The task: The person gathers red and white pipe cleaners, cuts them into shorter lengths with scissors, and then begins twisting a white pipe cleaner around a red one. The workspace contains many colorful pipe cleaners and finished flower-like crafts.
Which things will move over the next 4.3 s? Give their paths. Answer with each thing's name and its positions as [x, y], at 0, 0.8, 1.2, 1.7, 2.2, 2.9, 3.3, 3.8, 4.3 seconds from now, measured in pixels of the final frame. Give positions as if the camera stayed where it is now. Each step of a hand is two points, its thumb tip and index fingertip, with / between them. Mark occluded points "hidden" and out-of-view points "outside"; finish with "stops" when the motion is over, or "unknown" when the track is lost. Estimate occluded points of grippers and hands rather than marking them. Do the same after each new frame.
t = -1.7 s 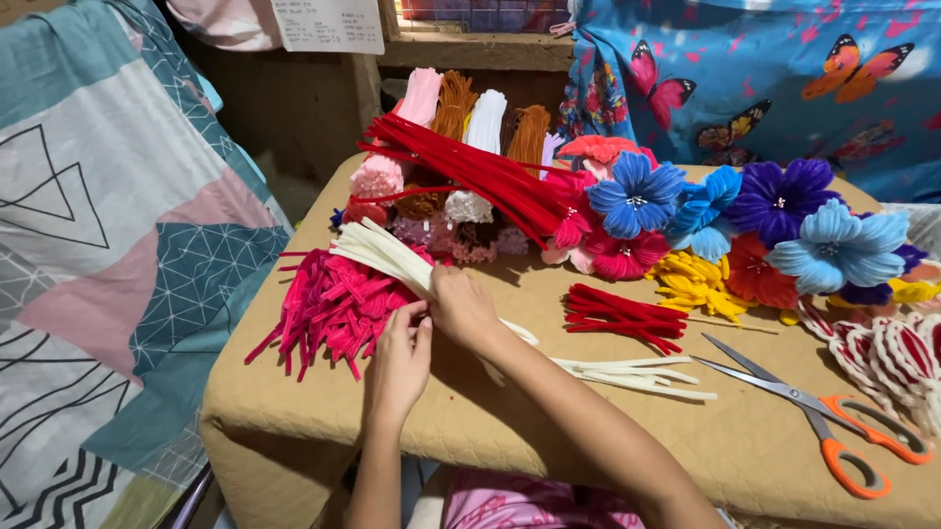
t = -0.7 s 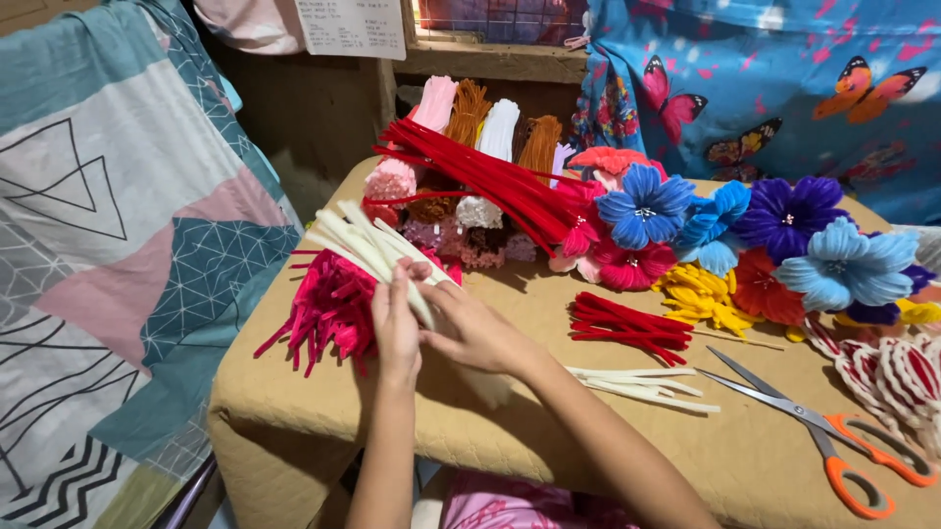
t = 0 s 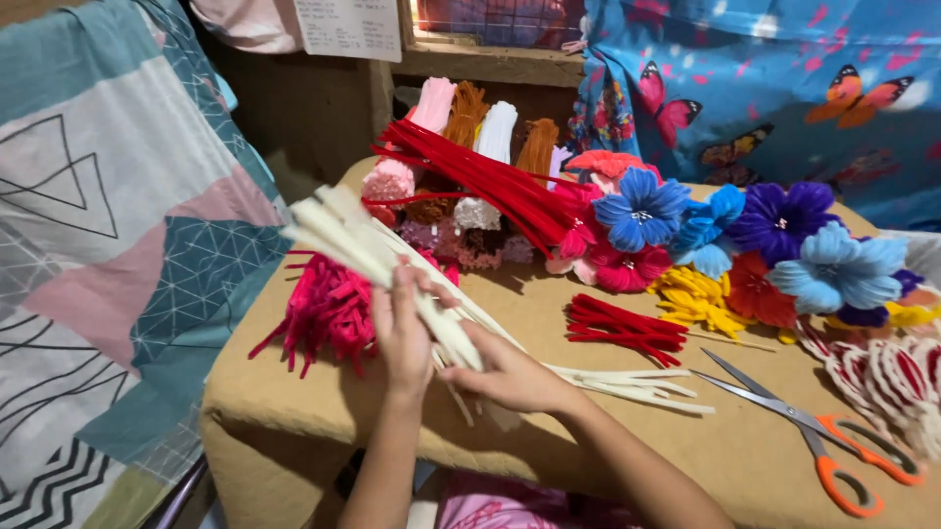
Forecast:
bundle of white pipe cleaners: [409, 294] [542, 370] [541, 371] [599, 391] [608, 405] [604, 409] [604, 410] [603, 410] [421, 358]
long white pipe cleaner: hidden hidden hidden [517, 363] [517, 363] [517, 363] [517, 363] [517, 363] [532, 423]
left hand: [396, 269]/[408, 260] [517, 299]/[542, 273] [515, 308]/[533, 282] [618, 364]/[644, 368] [616, 363]/[646, 360] [620, 366]/[636, 377] [616, 368]/[635, 380] [623, 375]/[627, 392] [403, 316]/[429, 309]
right hand: [441, 379]/[439, 349] [561, 446]/[533, 456] [556, 462]/[552, 487] [643, 376]/[633, 343] [653, 351]/[639, 353] [635, 343]/[641, 306] [625, 353]/[614, 355] [622, 342]/[617, 345] [513, 404]/[517, 411]

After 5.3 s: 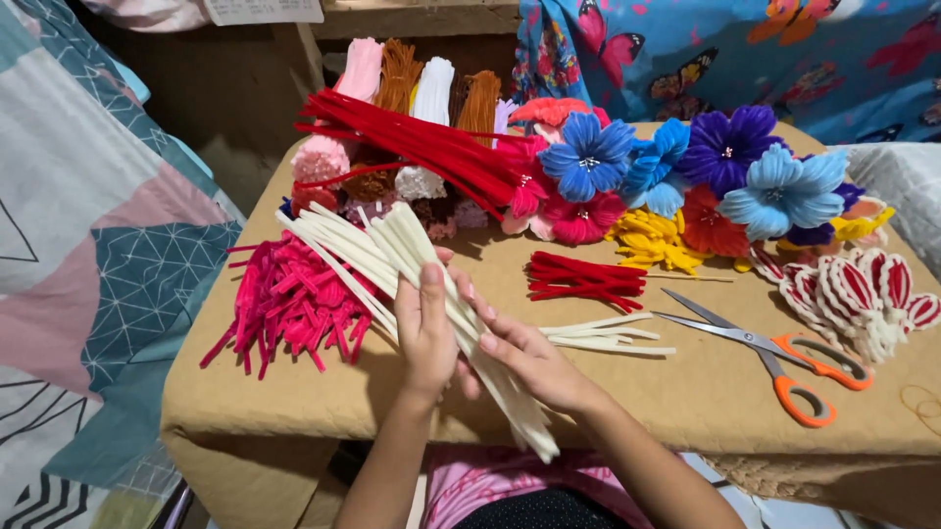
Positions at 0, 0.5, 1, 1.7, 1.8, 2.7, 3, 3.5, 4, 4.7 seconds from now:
bundle of white pipe cleaners: [463, 323] [457, 309] [441, 305] [491, 319] [491, 318] [462, 312] [511, 349] [512, 366] [515, 362] [506, 325]
left hand: [424, 267]/[446, 253] [426, 268]/[444, 255] [399, 266]/[416, 250] [462, 259]/[491, 253] [460, 262]/[485, 251] [437, 249]/[453, 236] [510, 273]/[521, 262] [515, 290]/[527, 279] [493, 261]/[511, 253] [479, 297]/[522, 283]
right hand: [479, 339]/[457, 329] [486, 337]/[493, 327] [498, 352]/[511, 343] [525, 360]/[511, 384] [506, 373]/[498, 392] [566, 393]/[516, 378] [504, 402]/[491, 393] [513, 429]/[489, 421] [517, 427]/[503, 425] [520, 356]/[515, 381]

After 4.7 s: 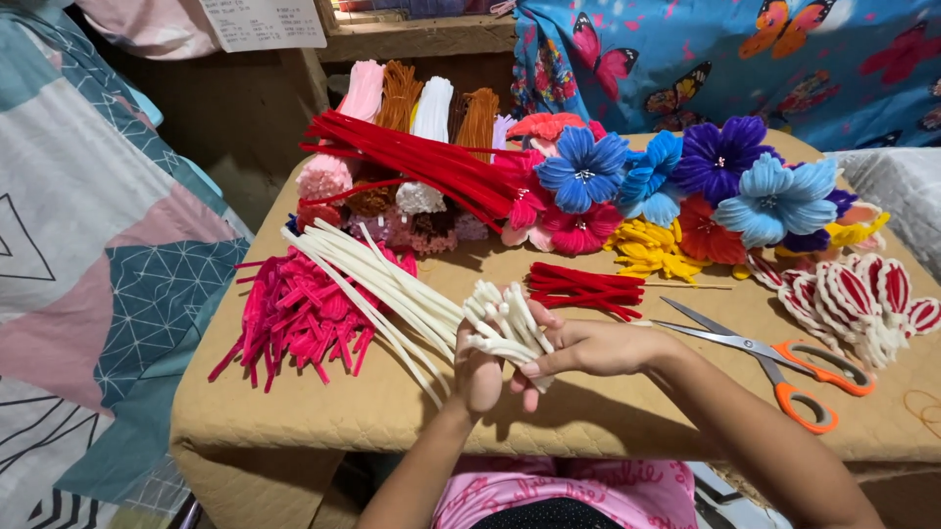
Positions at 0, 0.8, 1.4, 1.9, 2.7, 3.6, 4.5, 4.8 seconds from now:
bundle of white pipe cleaners: [507, 335] [491, 326] [491, 331] [498, 324] [504, 341] [522, 349] [522, 359] [522, 360]
left hand: [481, 308]/[523, 293] [458, 272]/[477, 305] [483, 301]/[488, 317] [413, 282]/[442, 311] [533, 348]/[517, 341] [530, 354]/[523, 347] [533, 373]/[529, 361] [541, 377]/[534, 368]
right hand: [521, 365]/[517, 390] [521, 399]/[505, 370] [502, 370]/[507, 349] [526, 341]/[527, 343] [562, 350]/[551, 286] [557, 305]/[562, 333] [550, 331]/[577, 350] [555, 326]/[575, 355]

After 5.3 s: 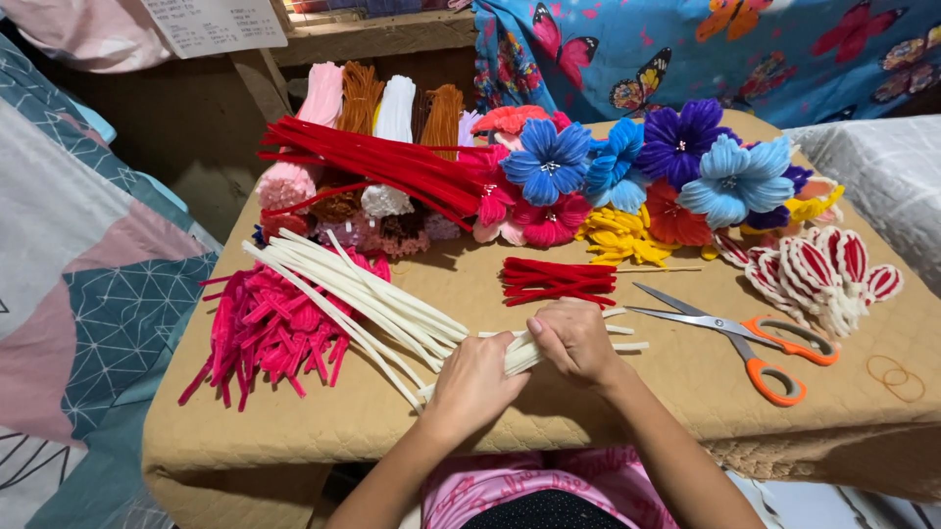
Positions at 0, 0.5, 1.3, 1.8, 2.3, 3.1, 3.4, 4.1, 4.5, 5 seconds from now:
bundle of white pipe cleaners: [503, 359] [472, 354] [450, 342] [441, 321] [452, 340] [457, 358] [462, 367] [458, 371] [454, 367] [455, 377]
orange-handled scissors: [732, 328] [729, 328] [762, 363] [673, 395] [544, 442] [524, 402] [521, 396] [520, 394] [510, 392] [507, 397]
left hand: [524, 373]/[513, 368] [481, 332]/[491, 372] [448, 318]/[477, 355] [443, 290]/[466, 347] [456, 331]/[465, 364] [480, 351]/[466, 382] [486, 358]/[469, 394] [481, 358]/[446, 392] [477, 355]/[438, 385] [476, 364]/[438, 394]
right hand: [533, 322]/[550, 350] [774, 364]/[766, 330] [808, 407]/[780, 388] unknown

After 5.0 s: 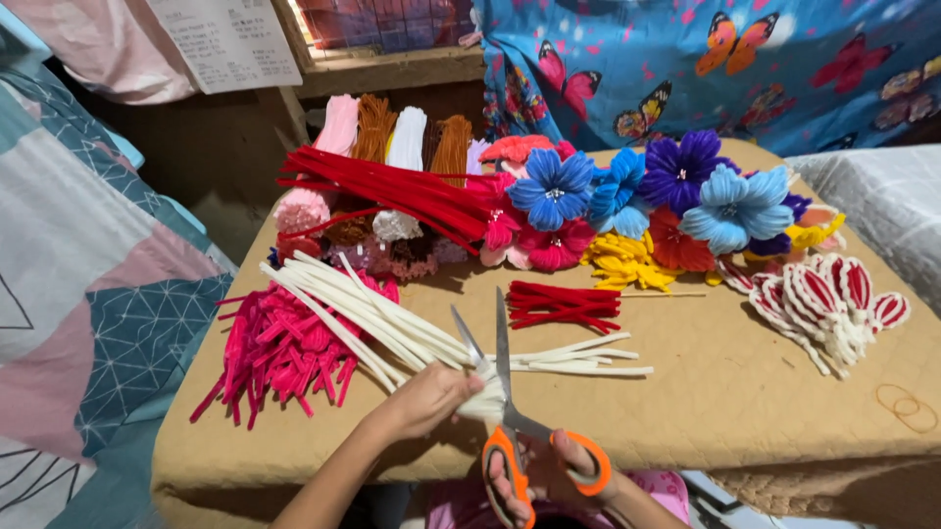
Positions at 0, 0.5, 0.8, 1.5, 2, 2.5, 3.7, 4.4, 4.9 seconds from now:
bundle of white pipe cleaners: [459, 395] [450, 387] [434, 369] [555, 388] [559, 371] [566, 374] stops
orange-handled scissors: [509, 414] [505, 409] [703, 324] [736, 335] [726, 325] stops
short red pipe cleaner: hidden hidden hidden hidden hidden hidden [530, 261] [521, 262] [511, 255]
left hand: [479, 382]/[442, 412] [477, 377]/[449, 403] [471, 360]/[454, 380] [602, 410]/[585, 356] [613, 392]/[587, 329] [610, 385]/[572, 326] [517, 237]/[525, 232] [486, 235]/[482, 233] [453, 234]/[453, 235]
right hand: [560, 435]/[493, 474] [562, 430]/[522, 471] [694, 364]/[667, 366] [757, 391]/[781, 395] [679, 342]/[683, 311] [560, 310]/[552, 303] [542, 286]/[541, 278] [543, 279]/[539, 273] [555, 271]/[548, 264]

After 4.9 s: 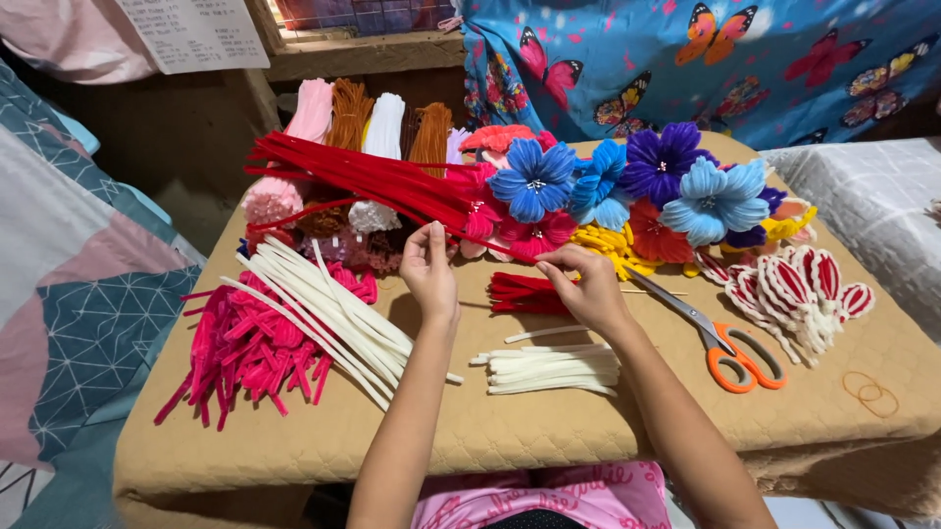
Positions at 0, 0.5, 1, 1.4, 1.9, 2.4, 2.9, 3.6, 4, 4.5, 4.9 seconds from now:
short red pipe cleaner: [496, 250] [546, 283] [541, 289] [513, 257] [509, 254] [491, 251] [486, 268] [432, 258] [508, 280] [466, 271] [461, 269]
short white pipe cleaner: [545, 332] [545, 332] [545, 332] [545, 332] [545, 332] [549, 329] [554, 286] [509, 253] [560, 295] [529, 258] [520, 257]
left hand: [436, 228]/[436, 228] [534, 266]/[530, 261] [542, 276]/[540, 269] [484, 240]/[487, 240] [478, 239]/[483, 241] [461, 232]/[467, 231] [523, 252]/[517, 243] [448, 225]/[456, 221] [548, 273]/[544, 265] [493, 240]/[494, 241] [490, 241]/[488, 241]
right hand: [540, 266]/[533, 259] [560, 253]/[553, 214] [543, 282]/[537, 236] [529, 275]/[532, 256] [532, 271]/[530, 266] [539, 324]/[539, 311] [548, 283]/[543, 281] [559, 267]/[552, 257] [547, 270]/[557, 231] [526, 280]/[530, 258] [534, 275]/[531, 259]

